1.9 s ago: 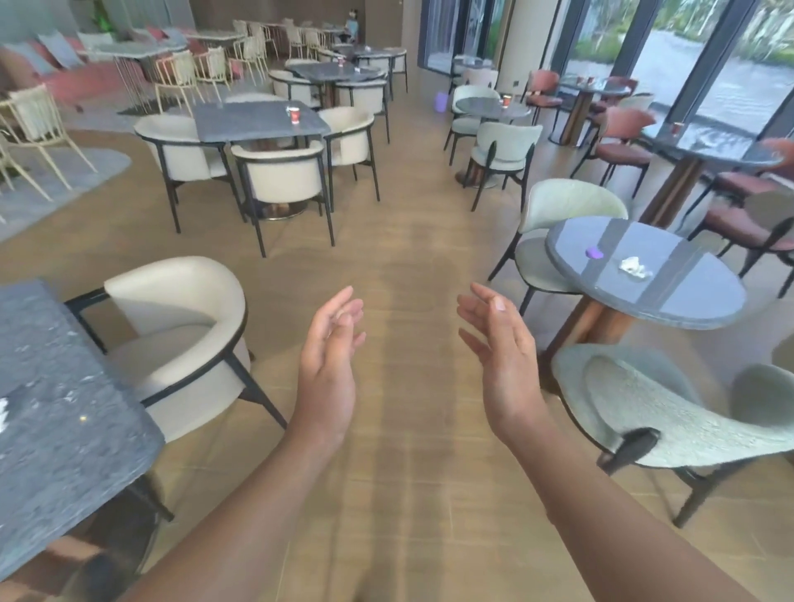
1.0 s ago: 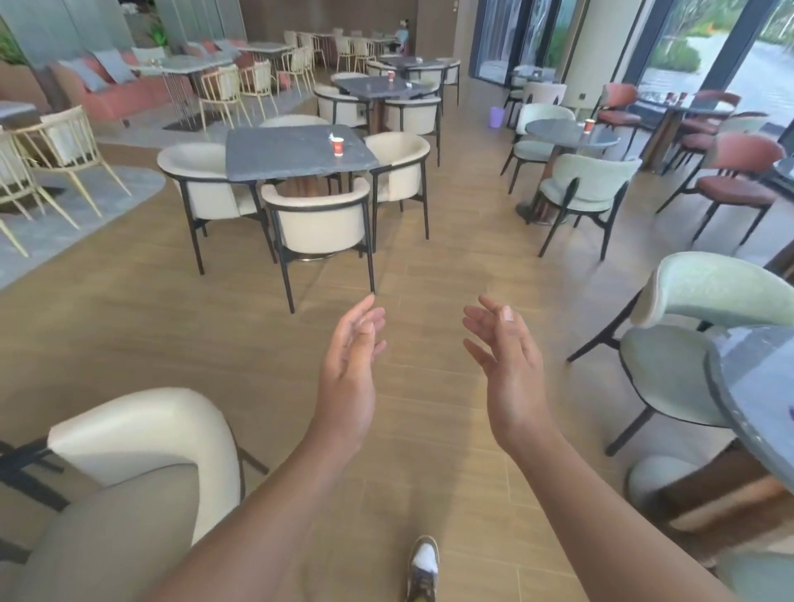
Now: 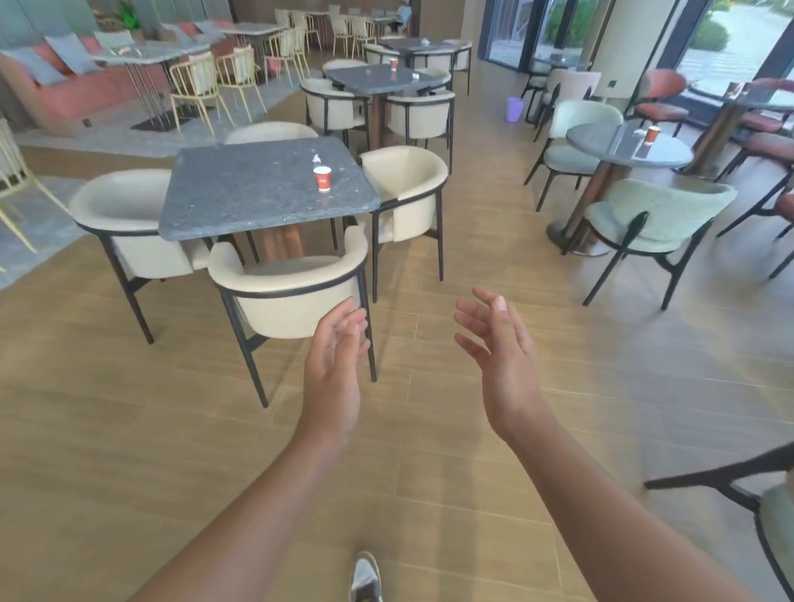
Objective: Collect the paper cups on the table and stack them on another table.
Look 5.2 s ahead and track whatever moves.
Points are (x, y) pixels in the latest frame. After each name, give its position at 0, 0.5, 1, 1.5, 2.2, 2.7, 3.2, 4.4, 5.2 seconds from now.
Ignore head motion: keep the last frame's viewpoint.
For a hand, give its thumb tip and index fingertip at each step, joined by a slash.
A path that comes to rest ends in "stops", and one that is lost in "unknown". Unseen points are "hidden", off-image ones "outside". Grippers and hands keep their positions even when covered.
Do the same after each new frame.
red paper cup: (323, 179) (323, 179) (323, 179) (323, 179) (323, 179) (321, 178) (322, 149) (450, 268) outside
left hand: (355, 319)/(358, 298) (363, 189)/(362, 183) (393, 138)/(381, 139) (364, 140)/(346, 132) (336, 168)/(311, 167) (332, 176)/(316, 180) (330, 151)/(319, 146) (444, 258)/(441, 266) outside
right hand: (497, 299)/(471, 292) (447, 177)/(432, 181) (448, 120)/(436, 124) (407, 108)/(398, 114) (363, 125)/(356, 133) (365, 142)/(360, 151) (353, 117)/(346, 128) (367, 236)/(363, 263) outside

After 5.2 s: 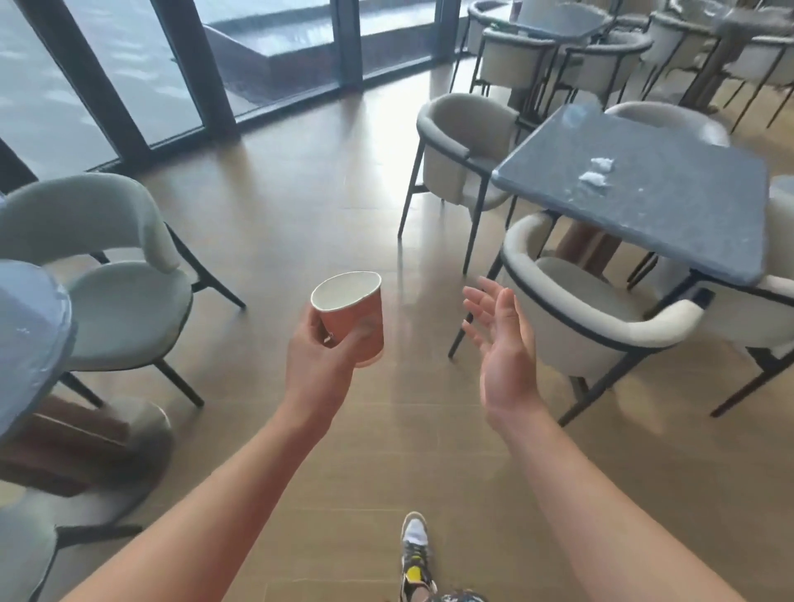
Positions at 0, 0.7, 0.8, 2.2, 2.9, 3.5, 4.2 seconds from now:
red paper cup: (351, 318) (293, 113) (286, 94) outside outside outside outside
left hand: (376, 324)/(353, 294) (309, 124)/(297, 109) (303, 105)/(290, 92) outside outside outside outside
right hand: (506, 291)/(474, 281) (377, 91)/(368, 103) (365, 76)/(357, 88) outside outside outside outside

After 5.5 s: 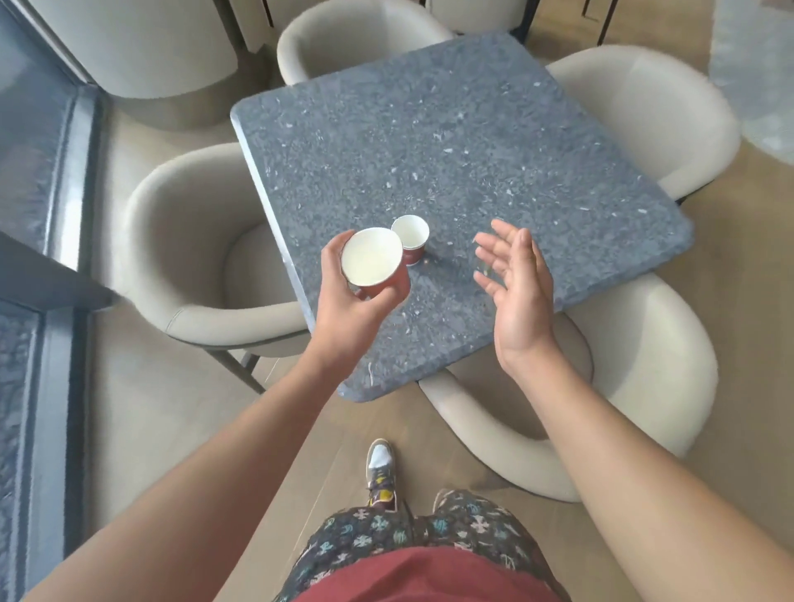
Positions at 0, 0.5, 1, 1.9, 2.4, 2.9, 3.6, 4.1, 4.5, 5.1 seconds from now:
red paper cup: (375, 263) (392, 205) (405, 224) (399, 276) (395, 284) (395, 284) hidden hidden hidden hidden
red paper cup: (411, 240) (411, 240) (408, 243) (400, 286) (390, 292) hidden hidden hidden hidden hidden
left hand: (397, 288)/(362, 245) (416, 222)/(381, 189) (416, 248)/(392, 207) (414, 291)/(396, 258) (349, 221)/(337, 197) (509, 264)/(509, 229) unknown
right hand: (520, 231)/(490, 222) (501, 204)/(480, 201) (481, 220)/(465, 219) (493, 242)/(478, 237) (485, 227)/(469, 217) (694, 310)/(659, 278) unknown

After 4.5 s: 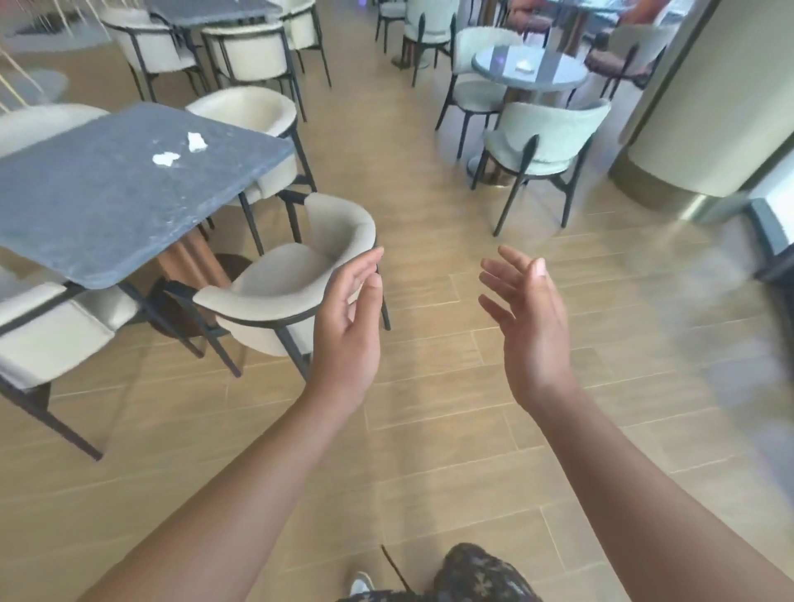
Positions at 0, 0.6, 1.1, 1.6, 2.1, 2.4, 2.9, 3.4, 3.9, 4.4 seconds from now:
left hand: (375, 274)/(385, 251) (471, 88)/(475, 82) (465, 33)/(468, 26) outside outside outside outside outside outside outside
right hand: (537, 260)/(499, 248) (565, 87)/(541, 93) (539, 28)/(522, 35) outside outside outside outside outside outside outside

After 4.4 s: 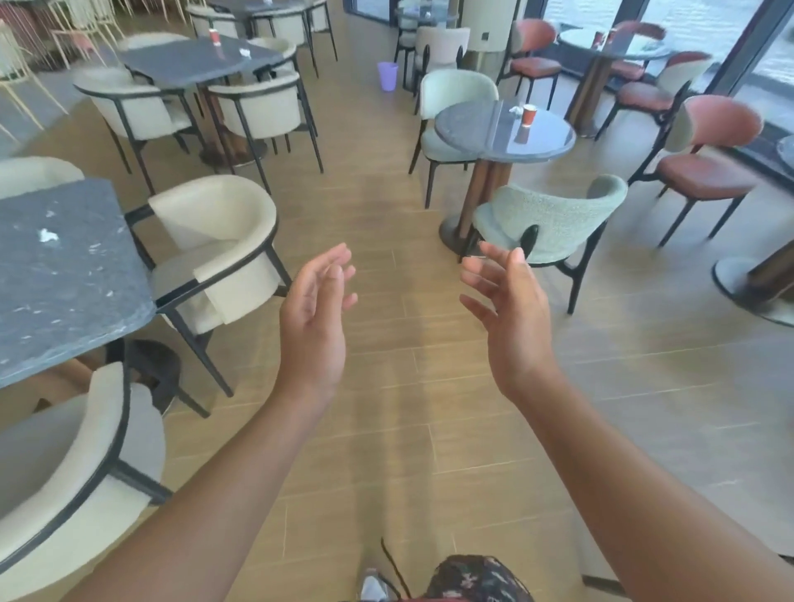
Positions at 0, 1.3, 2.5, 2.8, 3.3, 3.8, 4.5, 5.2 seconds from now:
red paper cup: (528, 117) (528, 117) (528, 117) (528, 117) (529, 114) (538, 90) (568, 72) (546, 131)
left hand: (333, 265)/(348, 248) (429, 64)/(433, 62) (493, 51)/(496, 52) (501, 60)/(503, 62) (502, 78)/(505, 80) (505, 68)/(509, 71) (553, 58)/(560, 59) (572, 110)/(584, 116)
right hand: (513, 252)/(477, 248) (486, 62)/(478, 67) (524, 60)/(532, 65) (522, 85)/(535, 86) (518, 115)/(536, 117) (527, 88)/(542, 93) (560, 66)/(578, 73) (547, 120)/(558, 136)

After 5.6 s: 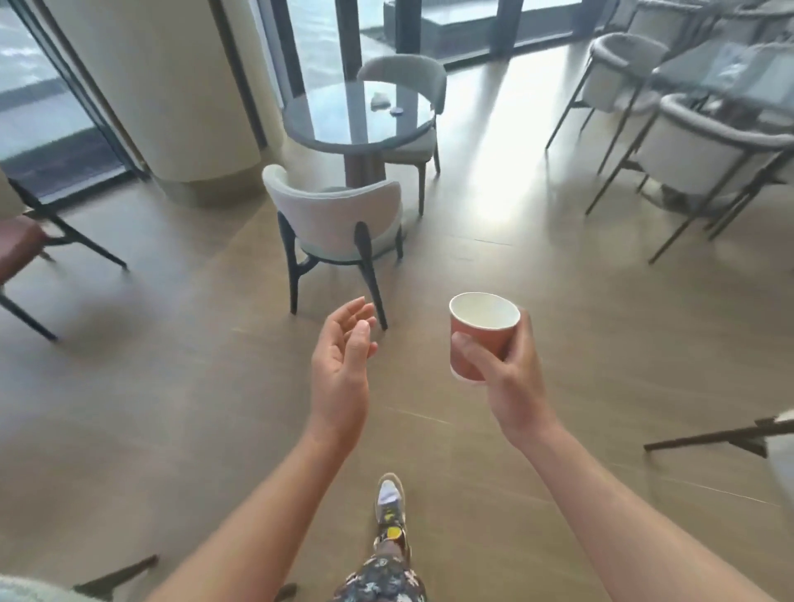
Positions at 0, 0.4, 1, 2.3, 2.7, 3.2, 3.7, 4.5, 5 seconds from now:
red paper cup: (481, 335) (515, 187) (550, 102) (561, 4) outside outside outside outside outside
left hand: (363, 324)/(368, 301) (435, 174)/(439, 165) (492, 89)/(495, 87) outside outside outside outside outside outside
right hand: (459, 341)/(480, 310) (499, 187)/(520, 179) (538, 100)/(552, 101) (555, 4)/(564, 5) outside outside outside outside outside

